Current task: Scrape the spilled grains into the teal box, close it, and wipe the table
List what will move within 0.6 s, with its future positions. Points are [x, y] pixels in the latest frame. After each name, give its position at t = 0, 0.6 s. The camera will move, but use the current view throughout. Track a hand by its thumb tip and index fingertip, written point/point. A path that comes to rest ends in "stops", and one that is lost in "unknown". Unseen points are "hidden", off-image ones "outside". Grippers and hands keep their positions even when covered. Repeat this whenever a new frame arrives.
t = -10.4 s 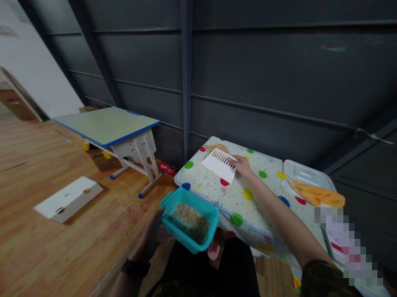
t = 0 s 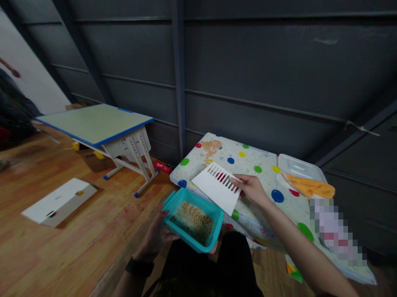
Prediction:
white slotted scraper card: [218, 187] [220, 167]
right hand: [231, 178]/[227, 177] [229, 160]/[227, 161]

